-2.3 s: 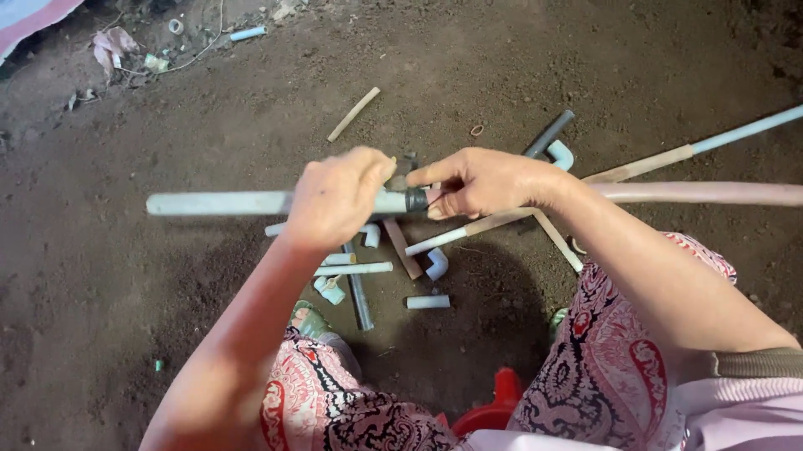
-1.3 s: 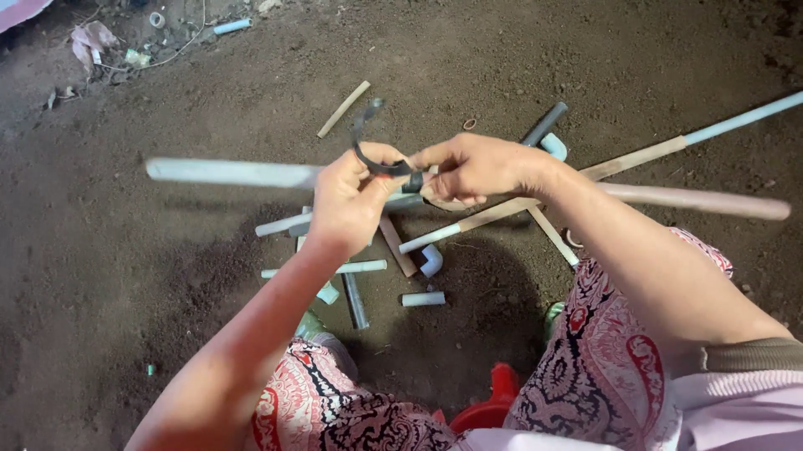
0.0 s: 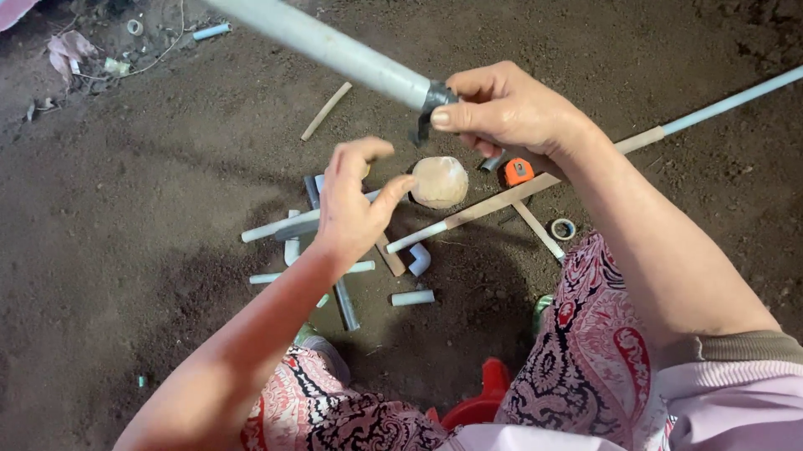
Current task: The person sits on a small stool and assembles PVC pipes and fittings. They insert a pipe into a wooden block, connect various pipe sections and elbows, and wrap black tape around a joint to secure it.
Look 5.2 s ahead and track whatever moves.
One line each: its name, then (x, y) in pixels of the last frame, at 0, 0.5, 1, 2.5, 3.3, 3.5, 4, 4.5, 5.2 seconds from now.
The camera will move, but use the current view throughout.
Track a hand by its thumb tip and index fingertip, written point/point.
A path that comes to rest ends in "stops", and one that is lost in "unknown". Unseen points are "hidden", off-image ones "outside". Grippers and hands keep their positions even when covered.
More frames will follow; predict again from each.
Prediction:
thick pale blue-grey PVC pipe: (320, 43) (269, 63) (187, 182) (285, 228) (309, 178) (297, 135) (271, 99) (270, 86) (227, 86)
long pink pipe: hidden hidden (587, 211) (607, 201) (623, 197) (630, 213) (641, 199) (638, 199) (657, 205)
strip of black tape: (434, 104) (426, 140) (393, 189) (397, 211) (423, 189) (416, 167) (420, 141) stops
left hand: (409, 179)/(390, 150) (425, 182)/(435, 185) (379, 149)/(397, 144) (410, 170)/(408, 165) (421, 210)/(423, 202) (400, 278)/(406, 255) (416, 176)/(410, 171) (415, 182)/(414, 193) (409, 167)/(403, 174)
right hand: (432, 123)/(433, 127) (429, 143)/(437, 153) (402, 196)/(419, 216) (409, 218)/(428, 228) (434, 198)/(417, 184) (432, 183)/(414, 149) (432, 161)/(417, 122) (432, 161)/(420, 127) (429, 156)/(415, 139)

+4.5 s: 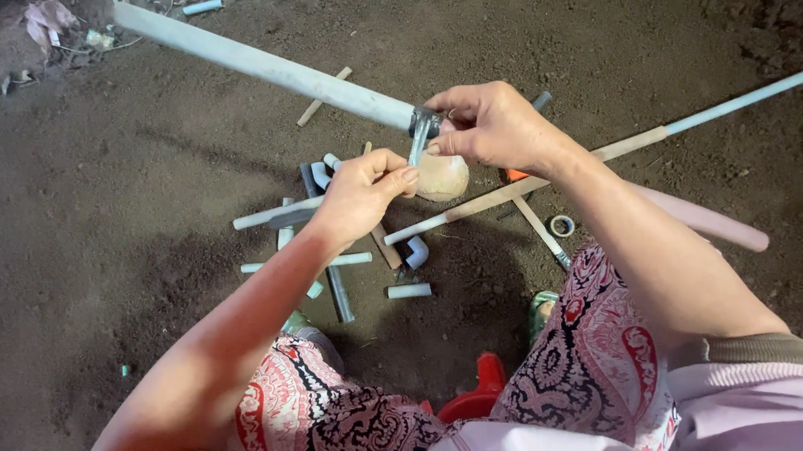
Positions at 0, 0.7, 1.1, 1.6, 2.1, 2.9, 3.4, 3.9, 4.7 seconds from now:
thick pale blue-grey PVC pipe: (266, 66) (221, 64) (201, 63) (214, 56) (218, 65) (221, 61) (204, 85) (197, 100) (202, 144)
long pink pipe: (640, 197) (662, 204) (534, 169) (525, 175) (516, 181) (527, 183) (527, 190) (543, 184) (516, 165)
strip of black tape: (423, 128) (422, 129) (428, 131) (403, 119) (428, 139) (415, 133) (420, 153) (410, 149) (406, 156)
left hand: (414, 173)/(413, 185) (409, 157)/(402, 164) (412, 149)/(400, 131) (390, 135)/(390, 135) (413, 153)/(404, 124) (407, 140)/(406, 140) (425, 172)/(415, 126) (415, 164)/(398, 132) (406, 178)/(390, 144)
right hand: (432, 152)/(421, 116) (432, 146)/(417, 128) (446, 146)/(423, 138) (417, 123)/(417, 125) (428, 108)/(442, 166) (417, 125)/(418, 154) (414, 151)/(422, 176) (416, 192)/(435, 166) (418, 147)/(415, 142)

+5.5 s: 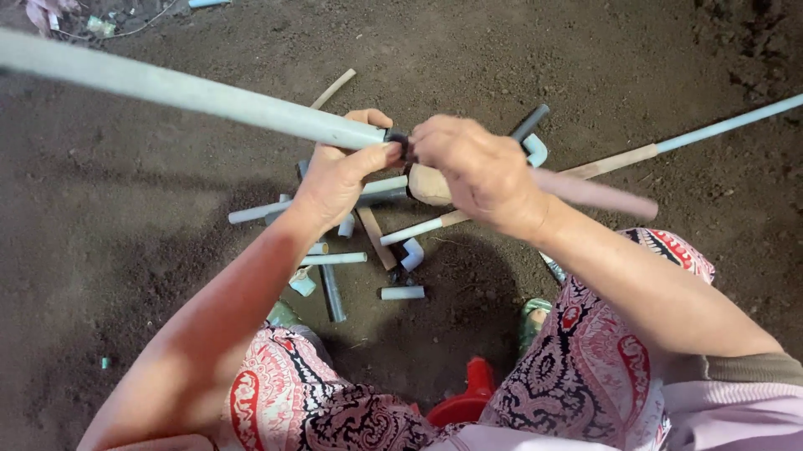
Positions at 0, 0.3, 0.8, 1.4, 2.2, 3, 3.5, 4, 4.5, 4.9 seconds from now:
thick pale blue-grey PVC pipe: (201, 98) (192, 100) (210, 145) (334, 102) (226, 93) (217, 89) (222, 159) (224, 153) (229, 152) (214, 128)
long pink pipe: (552, 184) (556, 193) (548, 174) (512, 253) (465, 187) (473, 179) (507, 184) (505, 186) (511, 195) (530, 170)
strip of black tape: (399, 144) (404, 151) (425, 163) (467, 200) (424, 168) (411, 150) (426, 177) (429, 177) (426, 181) (412, 152)
left hand: (406, 152)/(392, 128) (418, 170)/(404, 137) (427, 183)/(417, 143) (456, 217)/(456, 183) (424, 188)/(407, 148) (416, 172)/(402, 131) (426, 194)/(418, 158) (423, 196)/(412, 156) (428, 198)/(436, 130) (417, 175)/(404, 129)
right hand: (428, 146)/(409, 153) (424, 142)/(413, 148) (426, 135)/(425, 140) (454, 98)/(452, 112) (428, 148)/(430, 146) (437, 145)/(436, 149) (424, 155)/(427, 154) (419, 152)/(427, 150) (410, 152)/(423, 158) (440, 194)/(429, 152)

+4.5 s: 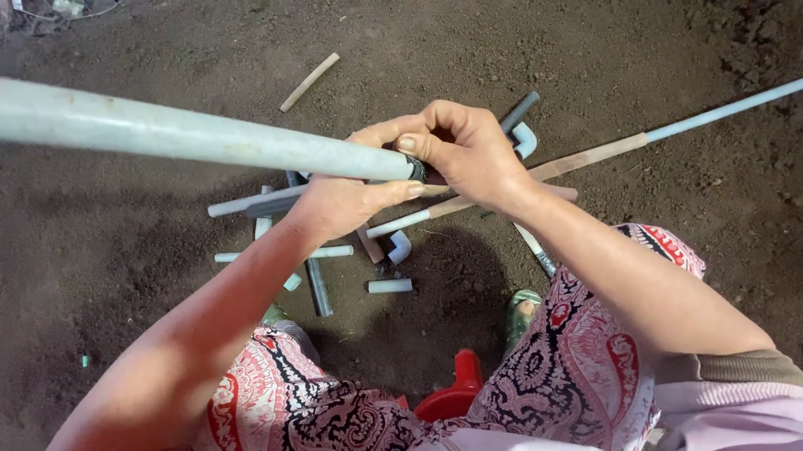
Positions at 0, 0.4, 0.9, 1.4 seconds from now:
thick pale blue-grey PVC pipe: (207, 138) (191, 112) (171, 78) (261, 37)
long pink pipe: (502, 184) (521, 159) (536, 172) (424, 139)
strip of black tape: (415, 170) (401, 140) (386, 130) (393, 118)
left hand: (417, 187)/(426, 117) (406, 164)/(392, 116) (395, 143)/(379, 108) (388, 136)/(376, 94)
right hand: (399, 140)/(413, 146) (429, 183)/(418, 140) (417, 163)/(436, 144) (405, 167)/(425, 155)

